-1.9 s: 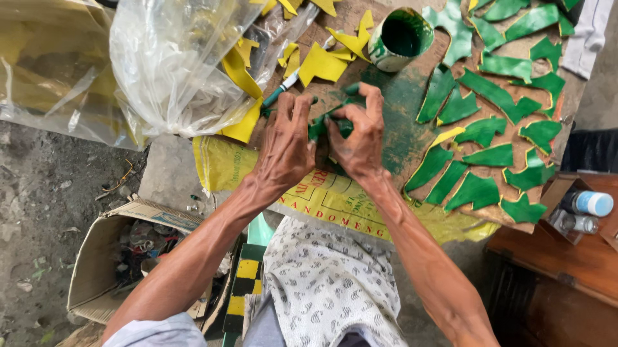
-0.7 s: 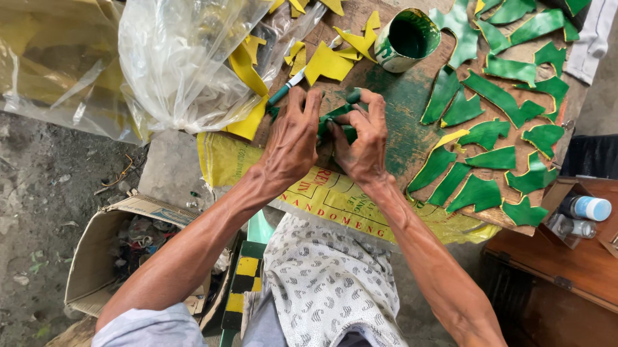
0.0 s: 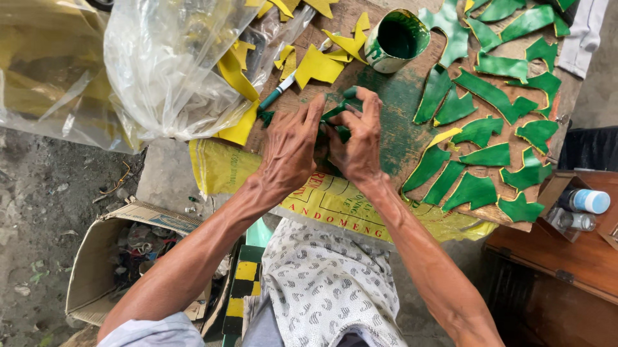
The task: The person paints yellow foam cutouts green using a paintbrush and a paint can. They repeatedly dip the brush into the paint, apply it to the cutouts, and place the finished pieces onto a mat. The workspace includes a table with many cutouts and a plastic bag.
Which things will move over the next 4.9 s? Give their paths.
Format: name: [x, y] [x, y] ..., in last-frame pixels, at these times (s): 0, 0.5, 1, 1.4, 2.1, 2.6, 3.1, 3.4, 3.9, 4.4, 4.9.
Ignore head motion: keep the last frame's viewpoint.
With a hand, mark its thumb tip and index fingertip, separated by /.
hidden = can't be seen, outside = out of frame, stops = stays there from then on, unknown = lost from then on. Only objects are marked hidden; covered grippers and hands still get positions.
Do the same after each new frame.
small paint-soaked sponge dabber: [323, 122] [331, 115] [355, 103] [355, 101] [386, 86] [393, 115] [469, 149] [479, 153] [479, 156] [481, 154] [476, 152]
curled green cutout with yellow underside: [330, 118] [332, 124] [338, 128] [339, 125] [341, 128] [338, 129] [419, 70] outside outside outside outside
left hand: [306, 147]/[320, 94] [316, 133]/[324, 102] [319, 132]/[322, 97] [334, 125]/[330, 90] [328, 122]/[328, 103] [325, 124]/[331, 104] [416, 53]/[430, 28] outside outside outside outside
right hand: [329, 125]/[336, 121] [335, 121]/[342, 115] [355, 108]/[367, 105] [354, 108]/[366, 105] [380, 91]/[392, 91] [389, 118]/[399, 120] [465, 152]/[477, 147] [476, 157]/[492, 151] [475, 160]/[490, 154] [480, 160]/[493, 155] [475, 160]/[490, 153]

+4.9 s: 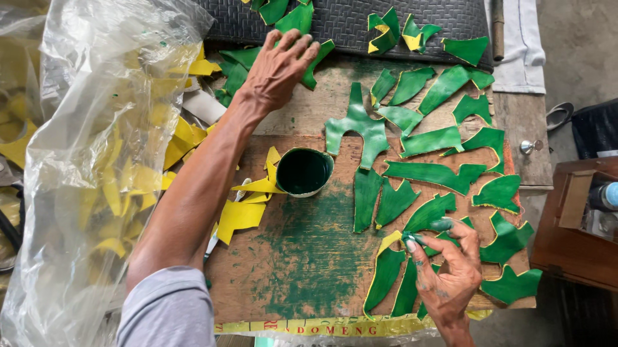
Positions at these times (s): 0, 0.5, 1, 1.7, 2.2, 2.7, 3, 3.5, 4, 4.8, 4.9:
small paint-soaked sponge dabber: [408, 237] [404, 240] [407, 251] [318, 257] [325, 266] [353, 209] [312, 170] [316, 161] [308, 268] [308, 263] [307, 261]
T-shaped green foam cutout: [313, 61] [286, 30] [158, 23] [281, 262] [275, 293] [283, 281] [281, 282] [286, 278] [285, 268] stops
left hand: [288, 63]/[311, 40] [282, 46]/[276, 10] [178, 74]/[139, 23] [254, 293]/[244, 274] [265, 305]/[241, 277] [276, 313]/[259, 293] [271, 318]/[259, 303] [255, 277]/[259, 258] [260, 271]/[266, 255] [265, 270]/[274, 258] [266, 270]/[274, 257]
right hand: [411, 245]/[420, 234] [407, 246]/[417, 237] [409, 256]/[416, 246] [323, 258]/[326, 250] [328, 269]/[325, 260] [348, 214]/[356, 204] [316, 173]/[316, 166] [320, 163]/[314, 156] [311, 268]/[312, 258] [312, 259]/[313, 253] [312, 262]/[313, 256]

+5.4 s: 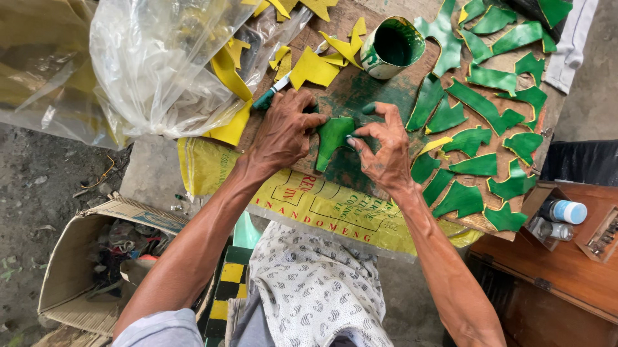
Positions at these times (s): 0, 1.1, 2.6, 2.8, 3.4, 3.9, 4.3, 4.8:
small paint-soaked sponge dabber: [349, 139] [363, 114] [321, 164] [341, 132] [362, 117] [366, 117] [352, 135] [335, 150]
left hand: [310, 130]/[325, 121] [313, 130]/[326, 120] [317, 124]/[325, 116] [316, 124]/[325, 116] [312, 125]/[326, 114] [312, 125]/[326, 114] [313, 123]/[326, 100] [314, 122]/[323, 103]
right hand: [354, 140]/[361, 134] [359, 121]/[368, 119] [328, 167]/[334, 163] [335, 136]/[344, 137] [356, 128]/[365, 127] [358, 129]/[366, 126] [357, 135]/[366, 132] [338, 147]/[346, 145]

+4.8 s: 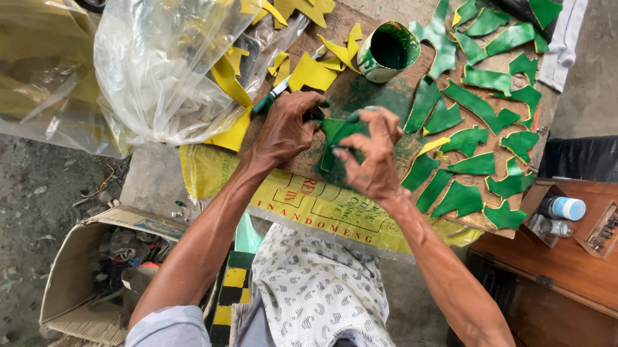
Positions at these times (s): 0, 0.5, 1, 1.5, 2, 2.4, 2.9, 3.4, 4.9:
small paint-soaked sponge dabber: [335, 149] [347, 119] [344, 117] [337, 127] [330, 131] [346, 121] [370, 124] [352, 147] [346, 143]
left hand: [314, 123]/[322, 104] [314, 123]/[321, 107] [311, 131]/[317, 117] [309, 141]/[314, 120] [303, 141]/[310, 109] [285, 133]/[286, 109] [312, 147]/[312, 113] [308, 126]/[320, 102] [310, 130]/[317, 106]
right hand: [338, 146]/[346, 145] [342, 128]/[351, 128] [340, 124]/[350, 122] [333, 134]/[342, 131] [328, 135]/[336, 131] [342, 129]/[350, 129] [371, 128]/[383, 122] [357, 149]/[366, 144] [346, 144]/[352, 142]

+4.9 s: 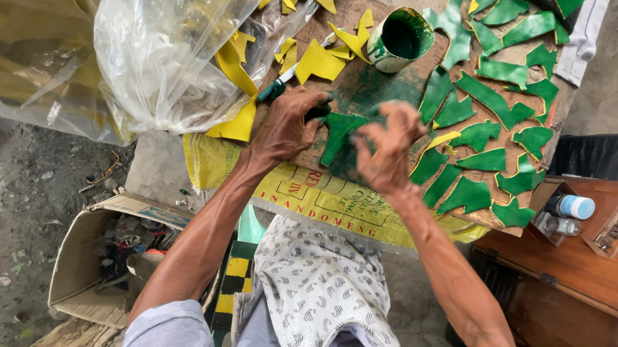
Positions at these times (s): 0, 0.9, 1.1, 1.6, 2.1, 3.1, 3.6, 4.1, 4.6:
small paint-soaked sponge dabber: [353, 137] [335, 136] [362, 111] [378, 131] [391, 135] [365, 130] [356, 129] [341, 148] [390, 125]
left hand: [318, 123]/[325, 98] [317, 122]/[325, 101] [317, 123]/[325, 102] [318, 123]/[326, 102] [317, 123]/[325, 100] [317, 123]/[324, 101] [317, 123]/[324, 102] [319, 121]/[327, 102] [311, 148]/[323, 117]
right hand: [353, 138]/[360, 136] [343, 129]/[353, 127] [352, 119]/[362, 118] [377, 132]/[381, 126] [408, 146]/[401, 124] [362, 134]/[366, 130] [358, 130]/[360, 132] [352, 139]/[347, 139] [384, 126]/[391, 122]

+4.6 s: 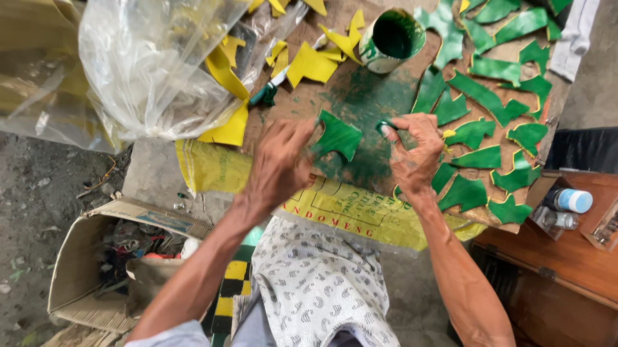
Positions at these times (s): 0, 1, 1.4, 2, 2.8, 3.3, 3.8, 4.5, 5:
small paint-soaked sponge dabber: [383, 127] [322, 114] [349, 98] [341, 122] [436, 132] [446, 134] [450, 129] [454, 138] [460, 145]
T-shaped green foam cutout: [337, 137] [322, 137] [330, 138] [327, 137] [433, 79] outside outside outside outside
left hand: [305, 152]/[316, 121] [314, 163]/[306, 150] [314, 164]/[306, 150] [313, 164]/[305, 152] [341, 124]/[346, 104] outside outside outside outside
right hand: [378, 128]/[385, 123] [323, 113]/[331, 111] [342, 104]/[346, 101] [341, 123]/[342, 127] [435, 136]/[444, 132] [445, 138]/[455, 133] [448, 135]/[460, 129] [455, 143]/[462, 139] [460, 149]/[468, 142]

